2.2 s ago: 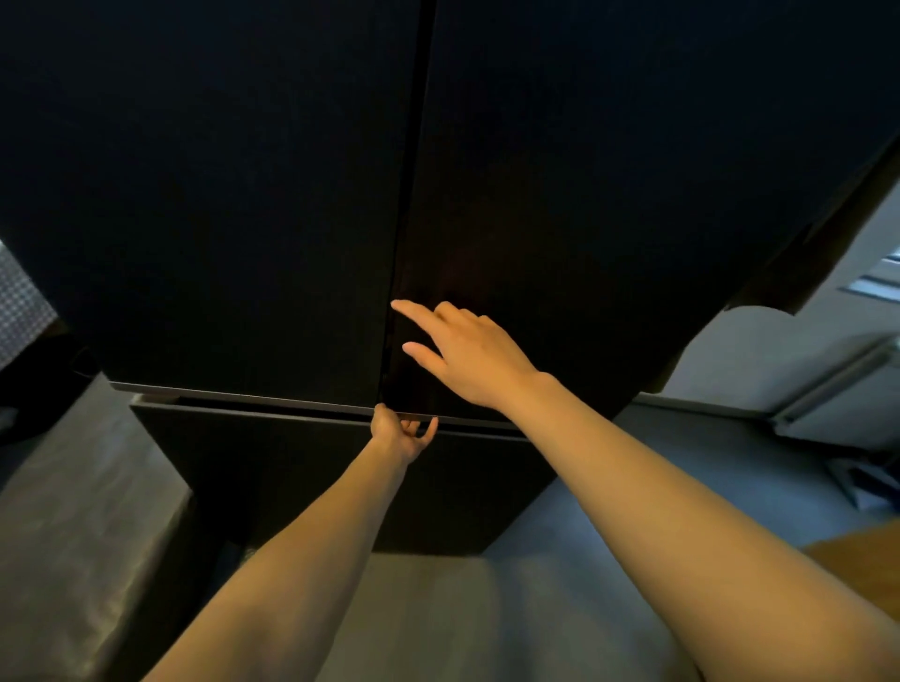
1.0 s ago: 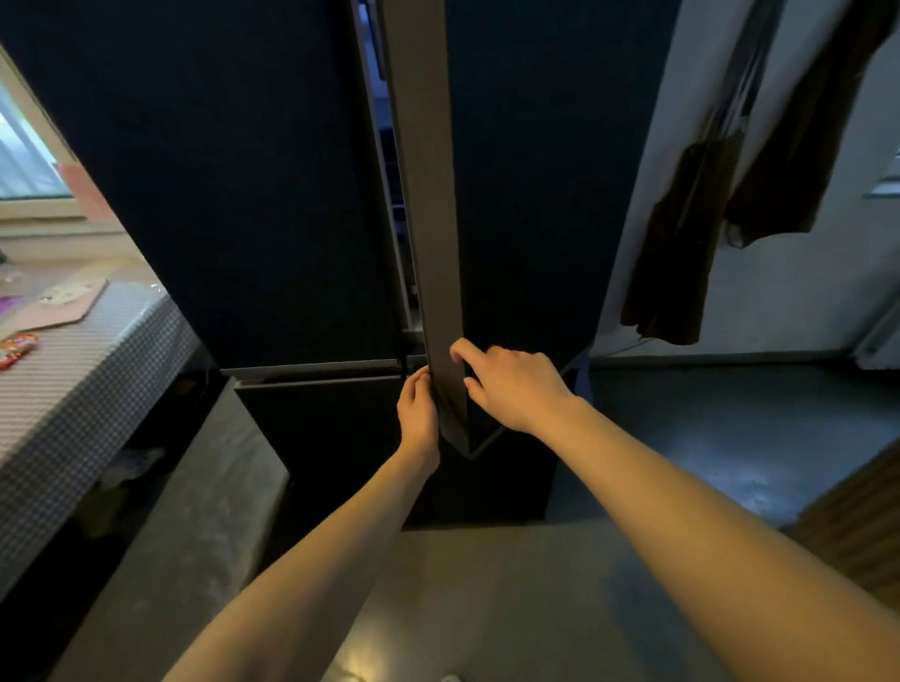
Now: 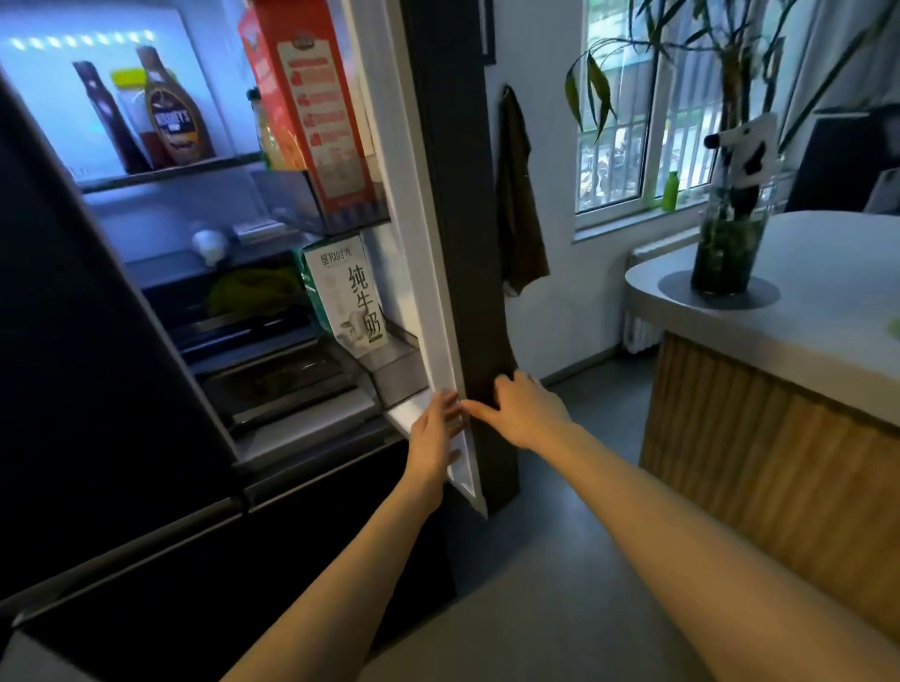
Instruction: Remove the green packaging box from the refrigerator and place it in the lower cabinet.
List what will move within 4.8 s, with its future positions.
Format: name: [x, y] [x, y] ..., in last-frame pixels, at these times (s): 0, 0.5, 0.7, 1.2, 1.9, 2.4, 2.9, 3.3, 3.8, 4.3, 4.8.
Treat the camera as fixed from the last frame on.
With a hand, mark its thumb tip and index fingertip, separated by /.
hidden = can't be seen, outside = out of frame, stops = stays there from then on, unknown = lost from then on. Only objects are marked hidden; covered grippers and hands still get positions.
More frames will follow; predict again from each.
dark refrigerator door: [436, 225] [442, 199] [447, 200] [439, 196] [391, 184] [391, 184] [391, 184] [391, 184] [391, 184] [391, 184] [353, 154]
green and white milk carton: [345, 295] [345, 295] [345, 295] [345, 295] [345, 295] [351, 291] [352, 299] [349, 302] [336, 322] [338, 334] [322, 326]
left hand: [441, 392]/[459, 394] [472, 363]/[490, 380] [474, 361]/[491, 379] [446, 340]/[468, 342] [324, 294]/[313, 283] [342, 292]/[318, 270] [341, 327]/[312, 292] [339, 330]/[307, 290] [302, 311]/[262, 261] [282, 303]/[265, 277] [261, 293]/[252, 269]
right hand: [461, 402]/[496, 391] [489, 381]/[519, 362] [491, 381]/[521, 362] [467, 335]/[491, 365] [340, 277]/[373, 302] [372, 271]/[377, 269] [372, 288]/[364, 274] [374, 305]/[355, 261] [324, 283]/[337, 255] [328, 287]/[345, 272] [401, 267]/[433, 198]

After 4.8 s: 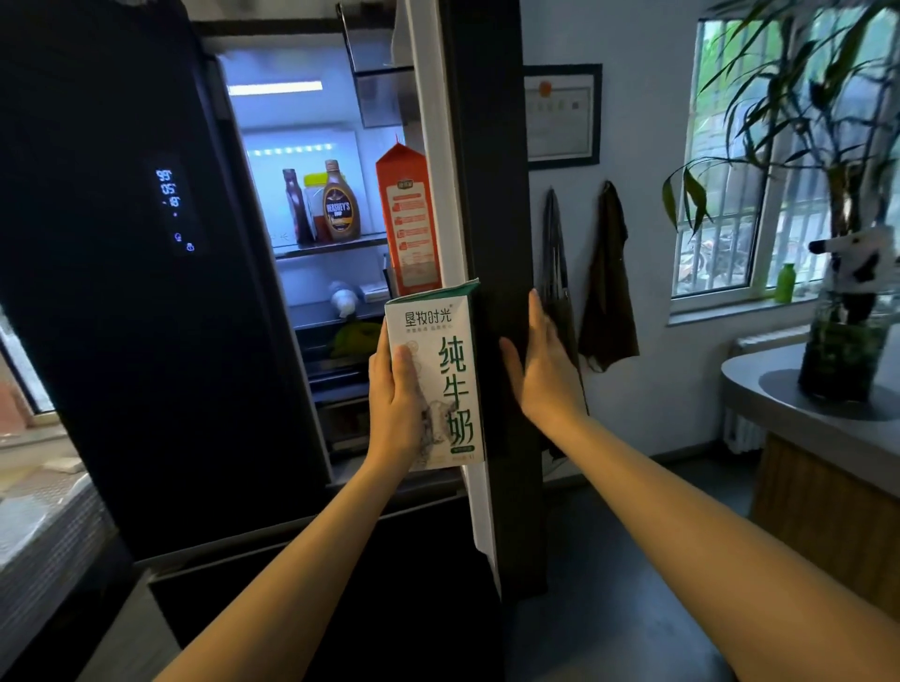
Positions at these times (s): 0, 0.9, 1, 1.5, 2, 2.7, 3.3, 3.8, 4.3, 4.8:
dark refrigerator door: [478, 253] [379, 275] [366, 272] [362, 266] [358, 276] [372, 298] [372, 298] hidden hidden hidden
green and white milk carton: [436, 377] [281, 402] [258, 400] [213, 380] [220, 380] [320, 381] [507, 371] [589, 362] [608, 341] [608, 334]
left hand: [403, 348]/[395, 329] [243, 373]/[244, 360] [219, 372]/[221, 360] [174, 357]/[177, 344] [180, 358]/[182, 344] [293, 357]/[294, 346] [491, 345]/[487, 337] [575, 338]/[574, 335] [595, 319]/[600, 314] [595, 312]/[602, 311]
right hand: [503, 339]/[535, 289] [331, 374]/[354, 310] [311, 373]/[339, 310] [272, 359]/[299, 307] [266, 345]/[297, 309] [322, 355]/[342, 349] [521, 345]/[521, 350] [604, 336]/[604, 345] [620, 324]/[619, 336] [618, 314]/[624, 320]

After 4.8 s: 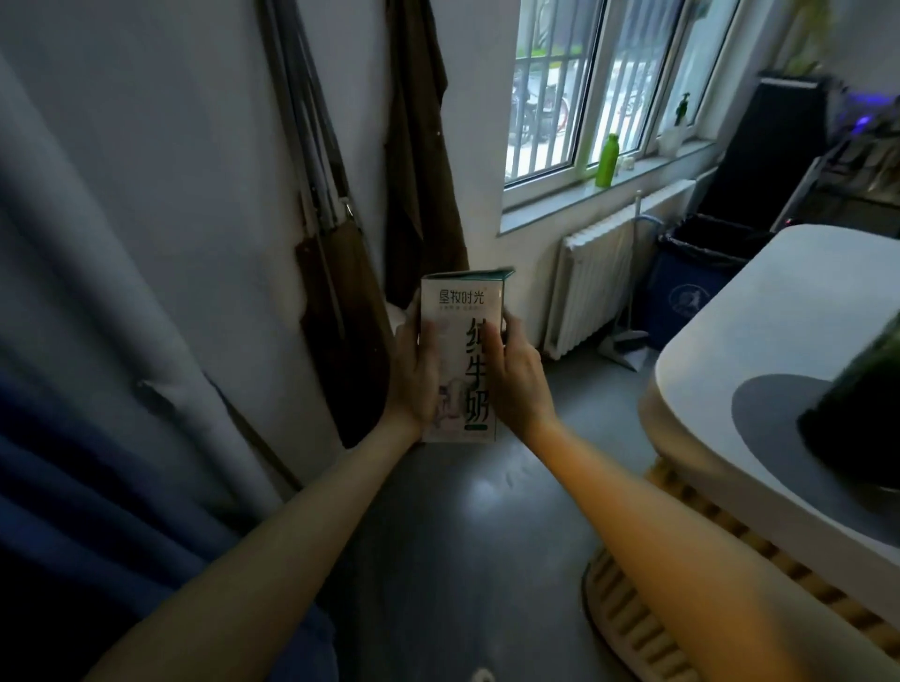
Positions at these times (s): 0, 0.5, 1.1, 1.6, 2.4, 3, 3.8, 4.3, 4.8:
green and white milk carton: [461, 359] [472, 276] [513, 214] [559, 197] [674, 182] [726, 165] [784, 160] [840, 156] [893, 153]
left hand: [429, 321]/[443, 306] [450, 242]/[449, 232] [501, 185]/[509, 182] [551, 167]/[562, 168] [670, 158]/[674, 150] [724, 146]/[731, 140] [787, 140]/[796, 138] [843, 137]/[849, 133] [896, 135]/outside
right hand: [485, 321]/[489, 316] [491, 245]/[495, 239] [531, 190]/[538, 189] [577, 174]/[593, 178] [696, 161]/[709, 162] [748, 144]/[762, 145] [806, 143]/[823, 144] [864, 142]/[877, 144] outside

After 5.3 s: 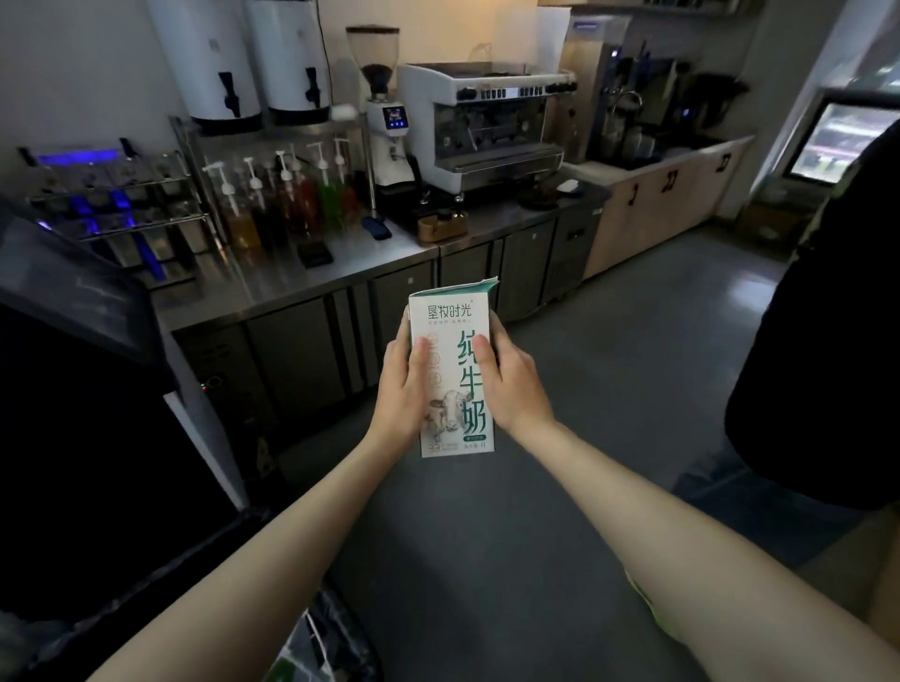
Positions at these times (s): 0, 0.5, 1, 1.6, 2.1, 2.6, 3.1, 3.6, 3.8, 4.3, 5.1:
green and white milk carton: [453, 370] [463, 289] [448, 253] [395, 217] [377, 208] [375, 205] [372, 210] [371, 222] stops
left hand: [425, 338]/[421, 312] [448, 258]/[437, 246] [433, 225]/[424, 216] [380, 193]/[375, 186] [364, 189]/[360, 181] [367, 185]/[353, 181] [373, 206]/[358, 201] [370, 221]/[357, 214] [371, 221]/[356, 213] [363, 233]/[351, 234] [356, 287]/[355, 285]
right hand: [476, 332]/[479, 305] [482, 254]/[477, 241] [462, 221]/[455, 212] [403, 190]/[402, 182] [383, 183]/[381, 180] [380, 184]/[376, 184] [378, 210]/[373, 195] [382, 224]/[373, 211] [383, 226]/[374, 212] [384, 238]/[381, 225] [381, 290]/[376, 283]

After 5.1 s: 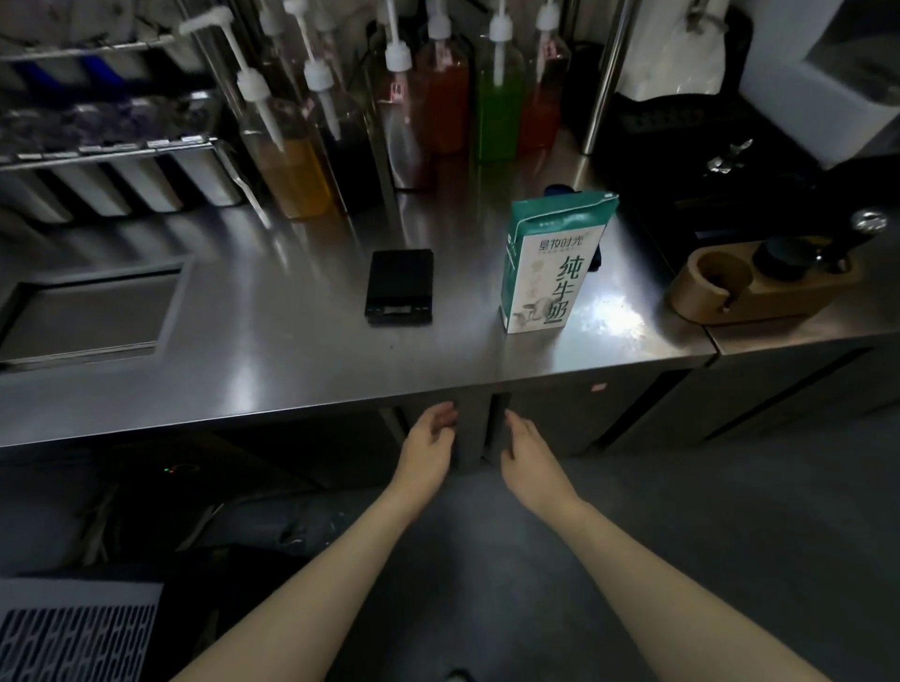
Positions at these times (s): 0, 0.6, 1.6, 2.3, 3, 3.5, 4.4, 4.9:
green and white milk carton: [551, 263] [551, 263] [551, 263] [551, 263] [551, 263] [551, 263] [548, 262] [570, 326]
stainless steel cabinet door: [577, 415] [571, 414] [578, 448] [659, 475] [670, 473] [692, 489] stops
left hand: [447, 434]/[452, 411] [466, 427]/[459, 392] [565, 530]/[546, 547] [820, 585]/[796, 621] [812, 553]/[810, 595] [611, 428]/[619, 465] [542, 309]/[502, 242] [556, 359]/[528, 300]
right hand: [509, 453]/[509, 410] [480, 434]/[484, 399] [548, 564]/[571, 523] [791, 613]/[799, 593] [805, 576]/[864, 534] [659, 472]/[674, 432] [566, 311]/[579, 270] [597, 367]/[602, 329]

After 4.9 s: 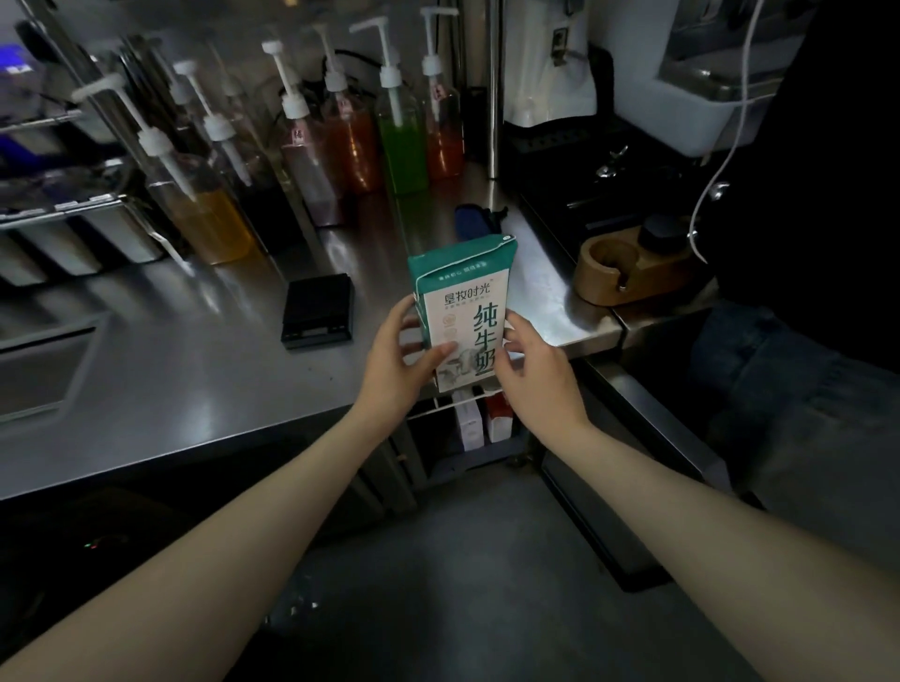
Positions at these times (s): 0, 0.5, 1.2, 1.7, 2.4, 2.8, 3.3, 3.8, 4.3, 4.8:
green and white milk carton: [464, 312] [492, 421] [471, 452] [464, 454] [448, 456] [444, 451] [448, 437] [448, 442] [442, 425] [445, 428]
left hand: [451, 344]/[420, 294] [475, 458]/[448, 405] [456, 480]/[437, 440] [457, 483]/[441, 455] [460, 480]/[439, 460] [461, 474]/[437, 456] [468, 456]/[446, 441] [442, 445]/[447, 442] [435, 428]/[441, 425] [434, 424]/[443, 426]
right hand: [495, 348]/[494, 311] [521, 447]/[519, 424] [490, 472]/[488, 464] [484, 464]/[484, 460] [461, 456]/[459, 449] [457, 450]/[454, 446] [450, 436]/[453, 440] [453, 434]/[455, 446] [450, 422]/[448, 427] [465, 427]/[464, 434]

